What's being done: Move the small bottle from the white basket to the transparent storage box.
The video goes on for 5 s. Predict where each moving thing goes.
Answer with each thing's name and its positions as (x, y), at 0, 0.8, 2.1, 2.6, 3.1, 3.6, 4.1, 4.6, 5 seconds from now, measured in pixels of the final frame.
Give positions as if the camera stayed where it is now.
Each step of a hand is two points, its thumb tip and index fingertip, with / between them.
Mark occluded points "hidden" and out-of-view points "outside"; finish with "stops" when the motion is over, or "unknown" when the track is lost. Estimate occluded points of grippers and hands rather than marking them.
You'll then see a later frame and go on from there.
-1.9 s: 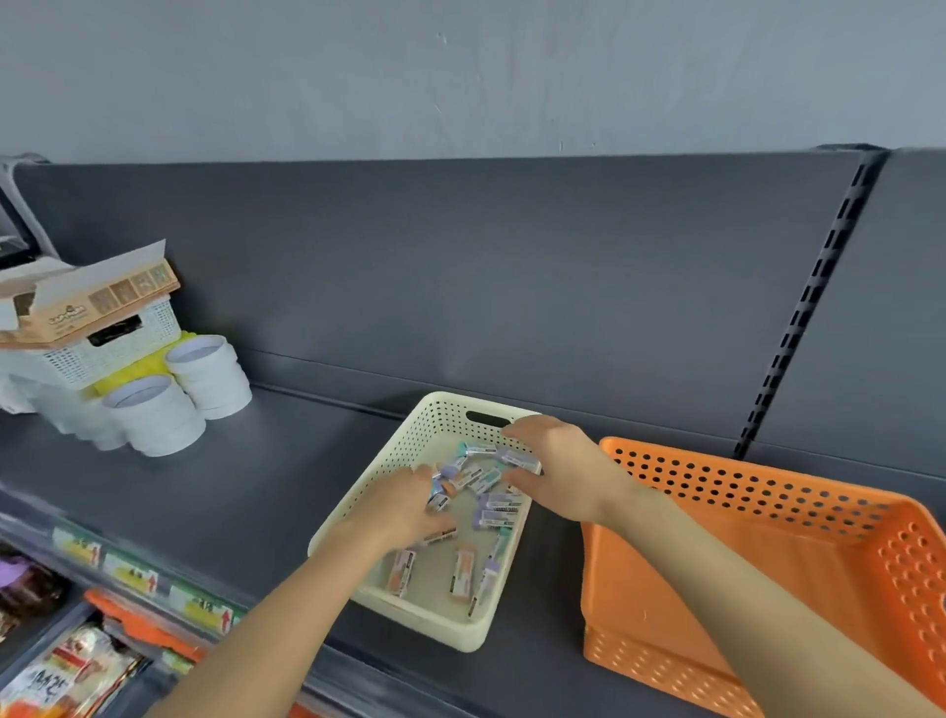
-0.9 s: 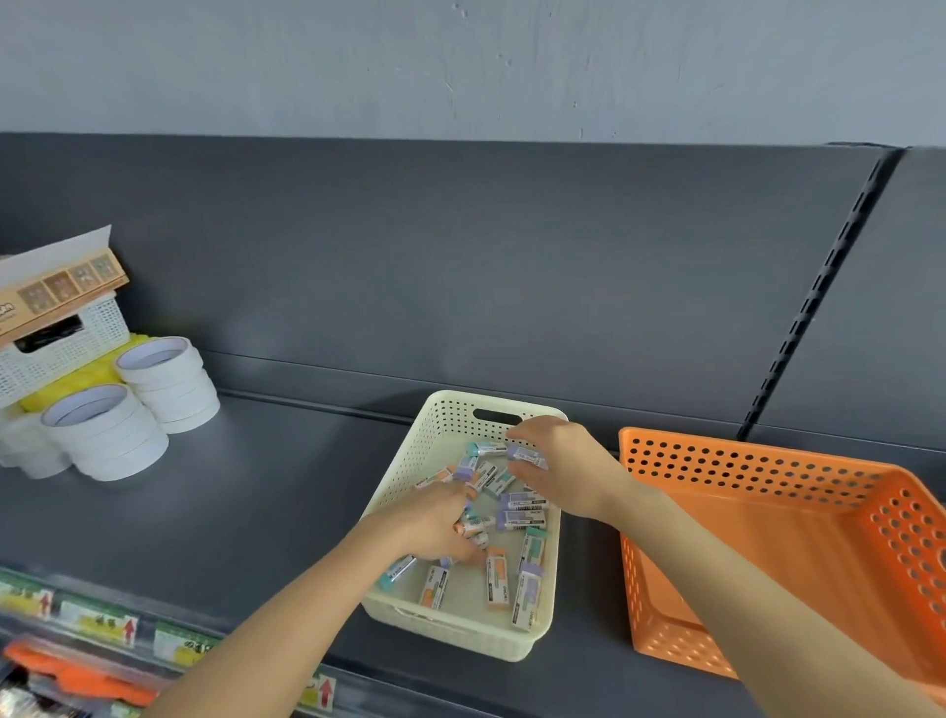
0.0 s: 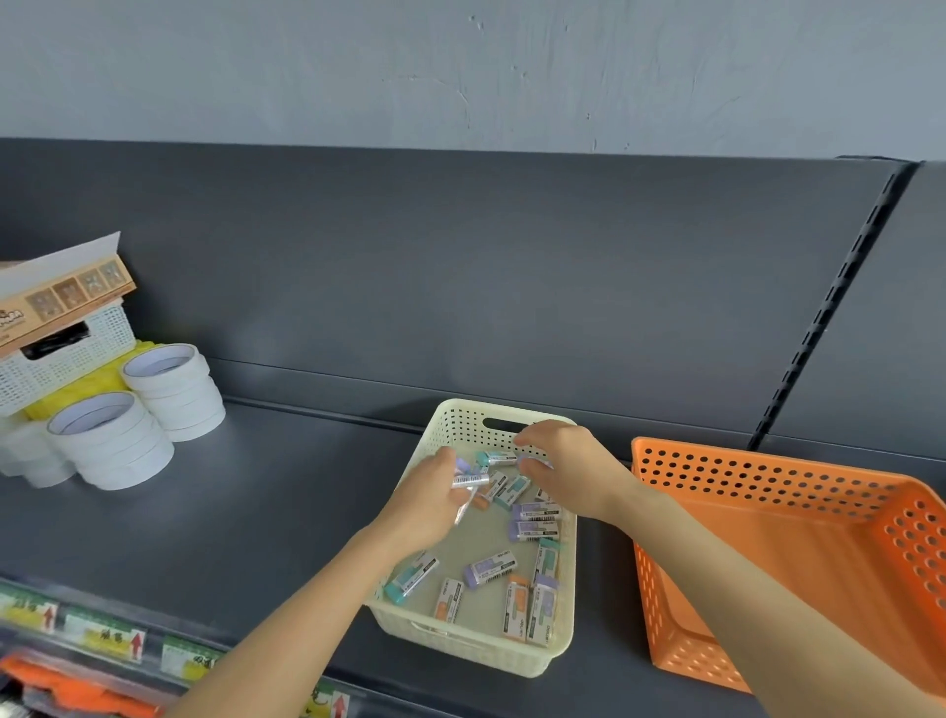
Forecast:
small teal-capped bottle: hidden hidden hidden (556, 425) (846, 494) outside outside outside outside
small purple-capped bottle: hidden hidden hidden (572, 421) (854, 482) outside outside outside outside
small teal-capped bottle: hidden (436, 457) (434, 459) (503, 449) (727, 481) outside outside outside outside
small orange-capped bottle: (470, 480) (415, 440) (410, 441) (484, 429) (715, 452) outside outside outside outside
small purple-capped bottle: hidden (404, 433) (402, 435) (473, 421) (704, 441) outside outside outside outside
left hand: (463, 480)/(467, 467) (428, 449)/(428, 432) (424, 451)/(425, 436) (496, 437)/(498, 424) (738, 469)/(736, 450) outside outside outside outside
right hand: (522, 452)/(513, 438) (499, 499)/(469, 478) (481, 477)/(482, 479) (564, 436)/(553, 432) (833, 499)/(819, 487) outside outside outside outside

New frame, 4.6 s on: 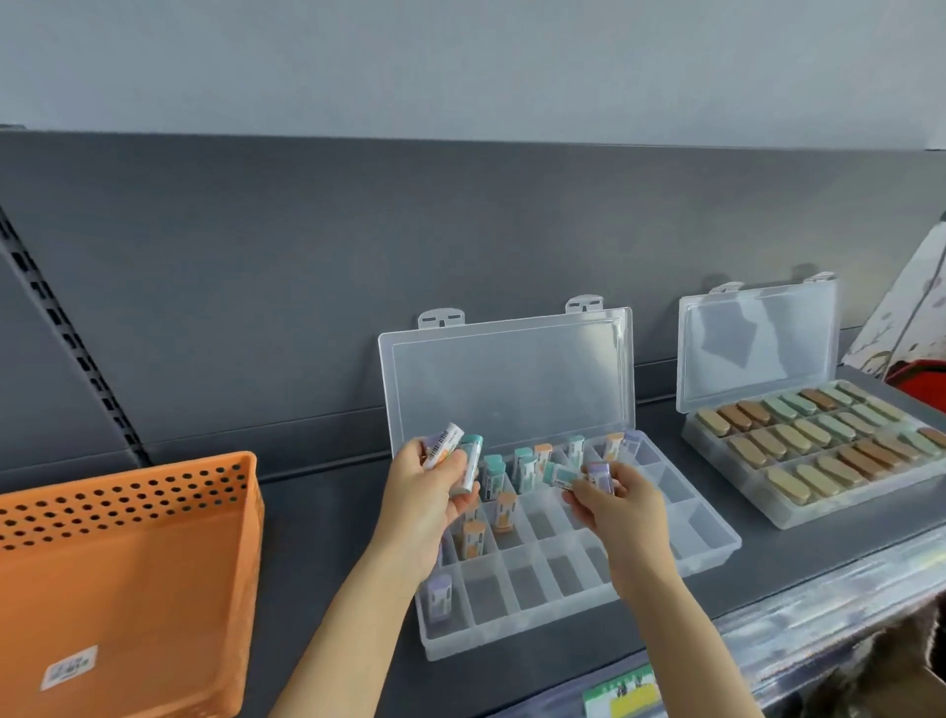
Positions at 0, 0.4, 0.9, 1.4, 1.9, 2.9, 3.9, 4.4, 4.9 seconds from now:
small teal-capped bottle: (560, 475) (607, 451) (578, 483) (547, 517) stops
small purple-capped bottle: (599, 477) (637, 438) (558, 475) (545, 489) (579, 461) (578, 508) stops
small teal-capped bottle: (469, 462) (506, 442) (473, 479) (477, 485) (490, 487) (546, 487) (606, 499) stops
small orange-capped bottle: (442, 446) (482, 433) (448, 474) (449, 477) (462, 479) (526, 463) (544, 467) (627, 439) (627, 499)
small purple-capped bottle: (392, 481) (416, 478) (444, 474) (444, 478) (457, 477) (524, 453) (572, 455) (596, 456) (611, 454)
left hand: (461, 450)/(453, 437) (513, 433)/(504, 428) (485, 469)/(464, 455) (487, 475)/(463, 461) (500, 474)/(479, 458) (559, 465)/(553, 450) (576, 467)/(575, 463) (619, 455)/(615, 461) (629, 453)/(628, 442)
right hand: (578, 485)/(578, 474) (623, 446)/(620, 444) (551, 479)/(538, 470) (539, 491)/(524, 480) (576, 456)/(561, 461) (571, 455)/(562, 460) (608, 464)/(595, 452) (663, 414)/(661, 418) (641, 468)/(626, 474)

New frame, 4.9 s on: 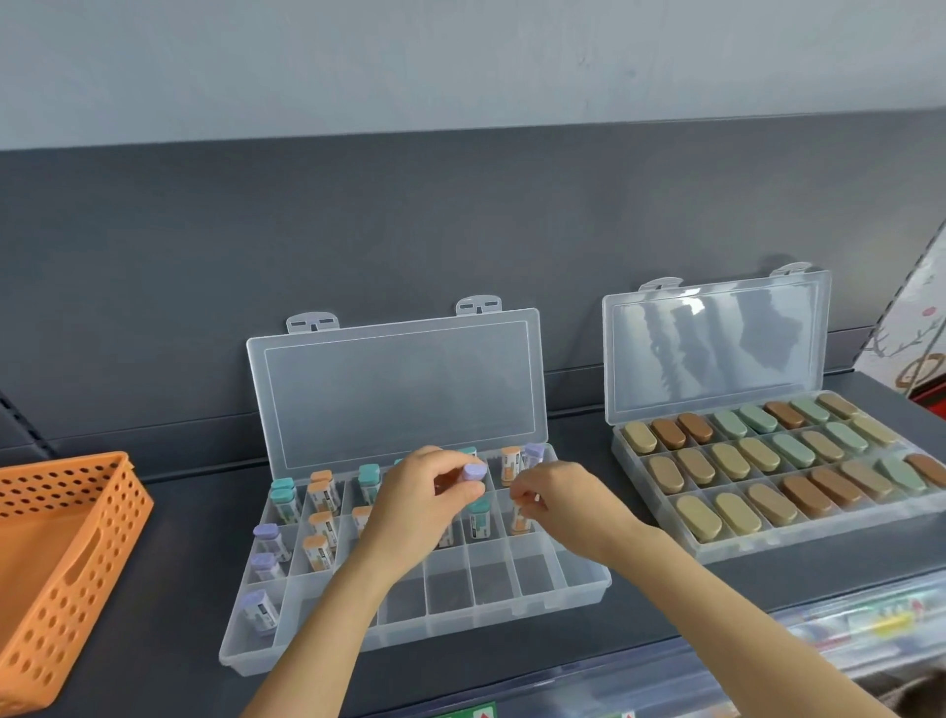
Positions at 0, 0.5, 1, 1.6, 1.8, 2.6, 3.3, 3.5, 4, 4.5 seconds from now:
small purple-capped bottle: (473, 471) (524, 465) (559, 479) (559, 499) stops
left hand: (479, 472)/(487, 460) (524, 473)/(516, 443) (526, 481)/(525, 441) (525, 476)/(520, 464) (523, 481)/(520, 467) (507, 444)/(503, 443) (486, 443)/(479, 418) (436, 451)/(433, 426) (428, 453)/(429, 452) (444, 476)/(435, 459)
right hand: (520, 487)/(509, 492) (538, 460)/(531, 445) (558, 459)/(561, 460) (555, 470)/(549, 470) (552, 471)/(546, 467) (528, 444)/(532, 443) (531, 433)/(517, 410) (500, 437)/(486, 416) (475, 444)/(473, 446) (466, 473)/(461, 458)

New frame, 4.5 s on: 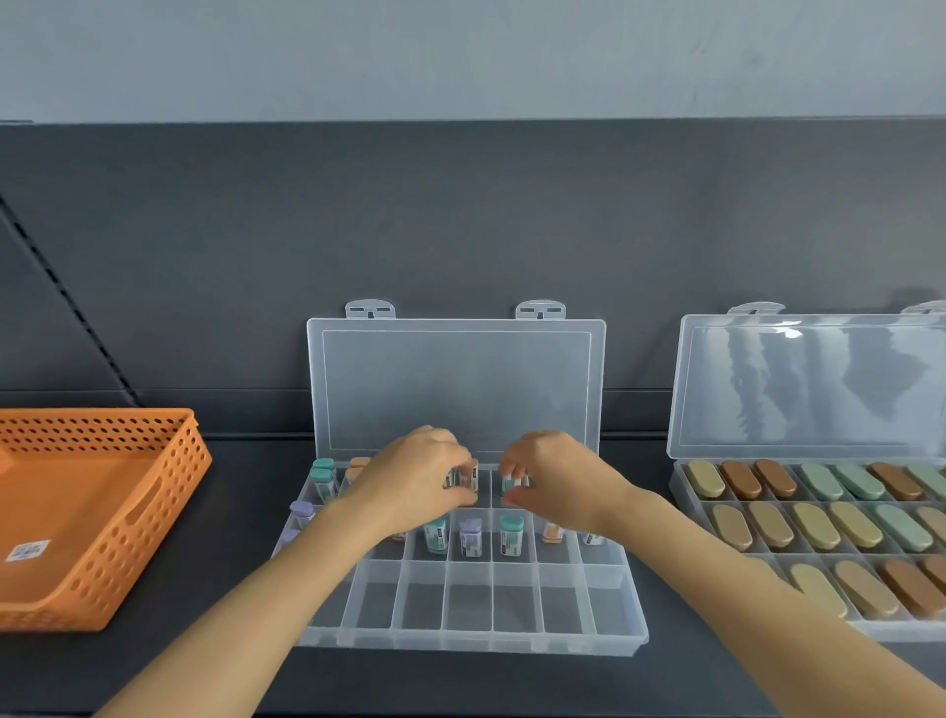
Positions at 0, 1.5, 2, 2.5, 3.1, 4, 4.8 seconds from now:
left hand: (479, 485)/(473, 465) (317, 522)/(309, 463) outside outside outside outside outside
right hand: (503, 487)/(500, 469) (373, 507)/(369, 482) outside/(14, 552) outside outside outside outside

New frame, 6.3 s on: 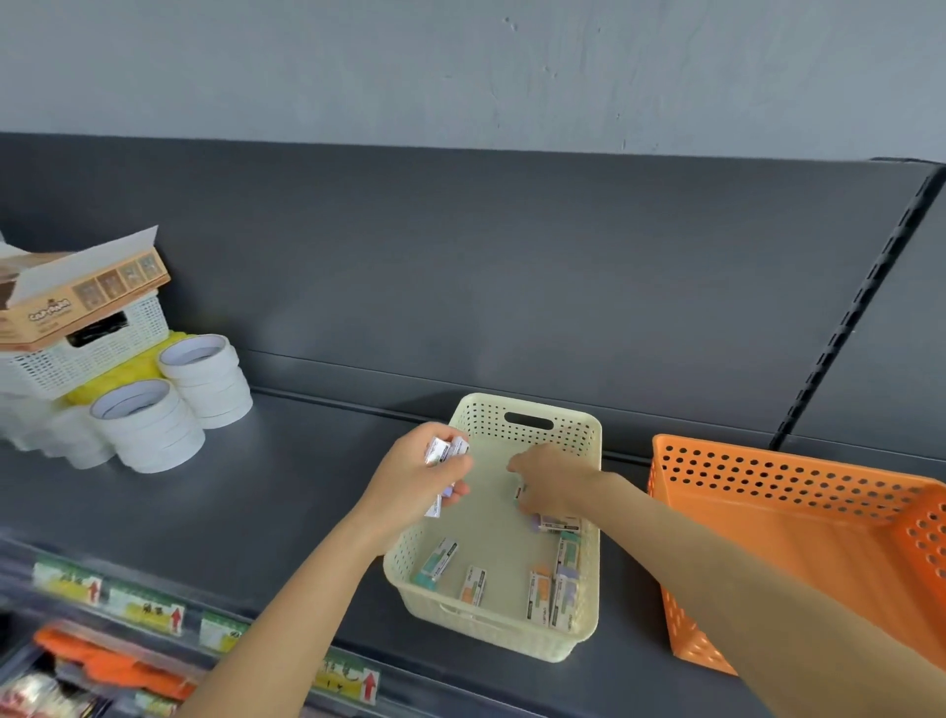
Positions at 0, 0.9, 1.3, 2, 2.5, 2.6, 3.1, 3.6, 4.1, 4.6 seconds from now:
bunch of small bottles: (443, 466) (415, 462) (420, 456) (414, 447) (414, 448) (416, 448) (502, 441) (819, 519) outside outside
small orange-capped bottle: (473, 585) (473, 585) (473, 585) (473, 585) (461, 553) (457, 519) (578, 449) outside outside outside
small teal-capped bottle: hidden hidden hidden hidden hidden hidden (612, 494) outside outside outside
left hand: (468, 458)/(470, 446) (436, 448)/(437, 436) (441, 443)/(440, 433) (434, 431)/(435, 422) (436, 435)/(436, 424) (439, 434)/(440, 423) (521, 415)/(529, 418) (860, 485)/(874, 491) outside outside
right hand: (538, 514)/(519, 477) (457, 545)/(465, 525) (484, 495)/(488, 500) (460, 529)/(465, 521) (458, 559)/(473, 547) (451, 523)/(474, 527) (579, 455)/(569, 449) (931, 541)/(934, 569) outside outside

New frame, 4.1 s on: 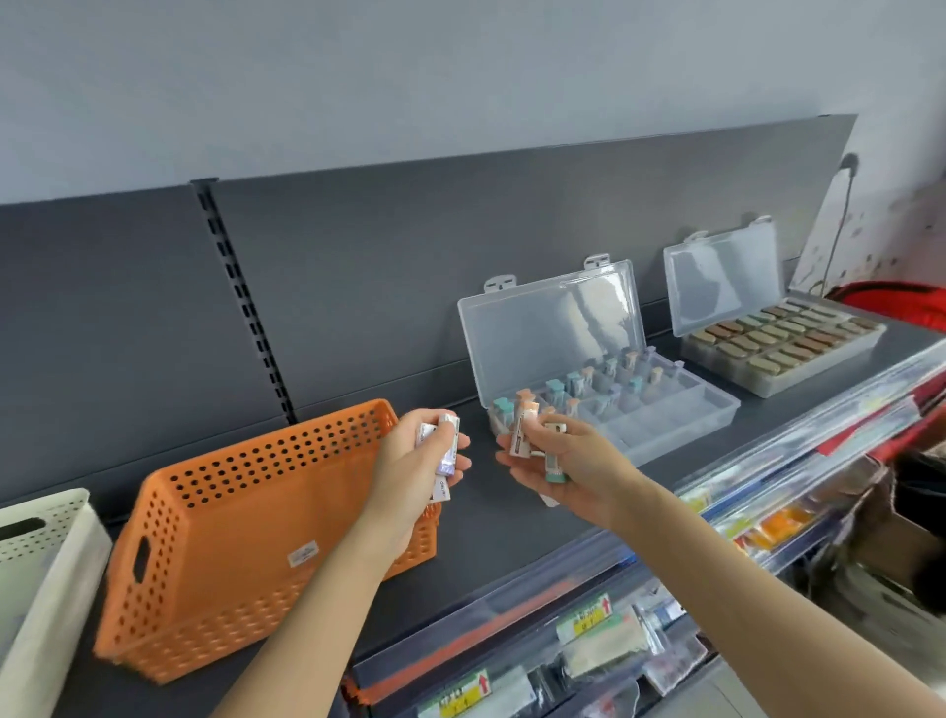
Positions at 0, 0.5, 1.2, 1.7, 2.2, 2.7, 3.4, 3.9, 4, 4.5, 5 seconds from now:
bunch of small bottles: (439, 452) (525, 404) (559, 393) (532, 419) (517, 427) (524, 422) (533, 415) (546, 409) (551, 407) (575, 417) (567, 413)
small orange-capped bottle: (525, 426) (592, 404) (606, 394) (581, 441) (571, 446) stops
small teal-capped bottle: (554, 454) (614, 419) (623, 381) (591, 422) (584, 432) (584, 428) (598, 430) stops
small purple-capped bottle: hidden hidden hidden (533, 407) (516, 418) (525, 411) (535, 405) (549, 400) (556, 396) (600, 375) (623, 425)
left hand: (449, 423)/(459, 422) (533, 380)/(540, 381) (563, 366)/(566, 365) (528, 391)/(531, 388) (513, 411)/(514, 402) (524, 399)/(516, 391) (531, 395)/(527, 381) (548, 390)/(542, 378) (555, 388)/(549, 378) (574, 382)/(580, 384) (561, 382)/(566, 382)
right hand: (519, 419)/(513, 428) (587, 397)/(582, 404) (600, 380)/(600, 391) (568, 430)/(569, 435) (562, 434)/(561, 435) (570, 432)/(556, 423) (588, 430)/(578, 426) (589, 427)/(574, 406) (588, 400)/(577, 388) (604, 363)/(606, 359) (613, 409)/(604, 408)

